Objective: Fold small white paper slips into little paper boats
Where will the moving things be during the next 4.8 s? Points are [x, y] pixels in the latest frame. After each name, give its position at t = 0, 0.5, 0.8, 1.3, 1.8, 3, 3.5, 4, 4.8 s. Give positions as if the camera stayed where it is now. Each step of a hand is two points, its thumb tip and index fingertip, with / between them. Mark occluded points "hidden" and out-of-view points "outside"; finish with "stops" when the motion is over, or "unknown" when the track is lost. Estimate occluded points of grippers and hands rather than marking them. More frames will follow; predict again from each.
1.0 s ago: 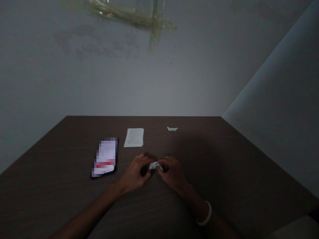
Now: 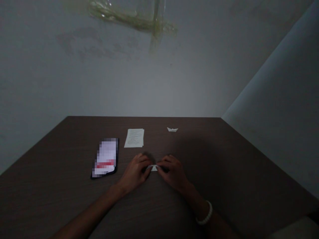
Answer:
left hand: [152, 166]/[154, 167] [152, 169]/[155, 172] [152, 171]/[155, 173] [153, 171]/[154, 174] [152, 169]/[152, 169] [151, 170]/[152, 175] [151, 169]/[153, 172] stops

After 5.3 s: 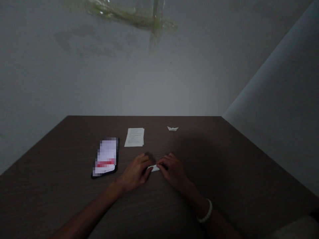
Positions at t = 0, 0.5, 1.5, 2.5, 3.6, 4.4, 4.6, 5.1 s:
left hand: [152, 168]/[154, 169] [153, 172]/[158, 173] [155, 175]/[157, 177] [152, 169]/[156, 167] [150, 169]/[152, 167] [148, 170]/[152, 167] [148, 170]/[154, 166] [148, 169]/[148, 170]
right hand: [158, 166]/[158, 167] [161, 166]/[159, 168] [162, 162]/[162, 164] [161, 168]/[159, 168] stops

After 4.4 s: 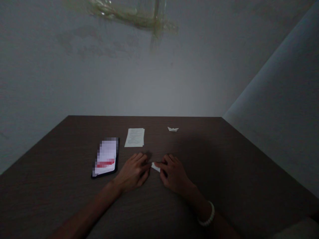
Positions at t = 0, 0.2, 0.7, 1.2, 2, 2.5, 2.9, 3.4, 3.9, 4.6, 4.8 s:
right hand: [162, 170]/[154, 165] [162, 171]/[155, 165] [162, 170]/[155, 164] [158, 168]/[157, 165] [156, 168]/[157, 170] [159, 166]/[159, 170] [161, 163]/[161, 166] [160, 164]/[158, 165] [160, 164]/[156, 164] stops

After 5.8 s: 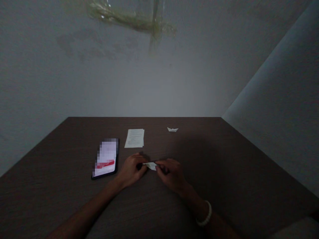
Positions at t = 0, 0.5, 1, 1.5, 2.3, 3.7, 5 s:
left hand: [146, 165]/[149, 168] [147, 162]/[142, 170] [146, 162]/[142, 170] [148, 163]/[148, 168] [149, 166]/[148, 169] [150, 168]/[151, 169] [153, 166]/[152, 172]

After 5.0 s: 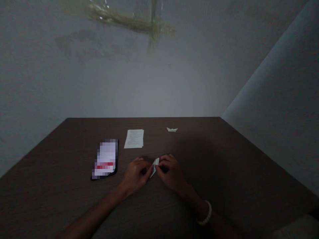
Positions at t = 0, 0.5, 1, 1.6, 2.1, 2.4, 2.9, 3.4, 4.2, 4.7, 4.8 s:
left hand: [153, 166]/[152, 172] [152, 166]/[147, 175] [152, 166]/[147, 175] [149, 161]/[149, 163] [145, 158]/[146, 162] [144, 158]/[145, 163] [148, 162]/[150, 160] [149, 168]/[153, 166] [149, 166]/[152, 166] [146, 164]/[151, 163] [147, 163]/[151, 164]
right hand: [157, 166]/[157, 169] [157, 166]/[158, 170] [158, 168]/[158, 171] [156, 168]/[155, 168] [156, 169]/[154, 172] [158, 168]/[155, 170] [163, 164]/[158, 166] [161, 168]/[156, 170] [160, 168]/[155, 170] [165, 163]/[160, 165] [166, 163]/[161, 165]

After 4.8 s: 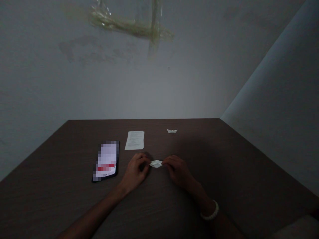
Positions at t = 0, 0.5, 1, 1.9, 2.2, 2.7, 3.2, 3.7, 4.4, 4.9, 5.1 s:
folded white paper boat: [157, 163] [160, 159] [173, 137] stops
left hand: [148, 165]/[151, 165] [149, 162]/[151, 160] [149, 165]/[152, 166] [149, 164]/[152, 167] [145, 162]/[149, 163] [140, 155]/[139, 151] [141, 148]/[137, 147] stops
right hand: [166, 165]/[162, 166] [171, 161]/[167, 161] [180, 138]/[177, 138] [180, 135]/[176, 135] [181, 134]/[179, 133] [168, 164]/[164, 161] stops

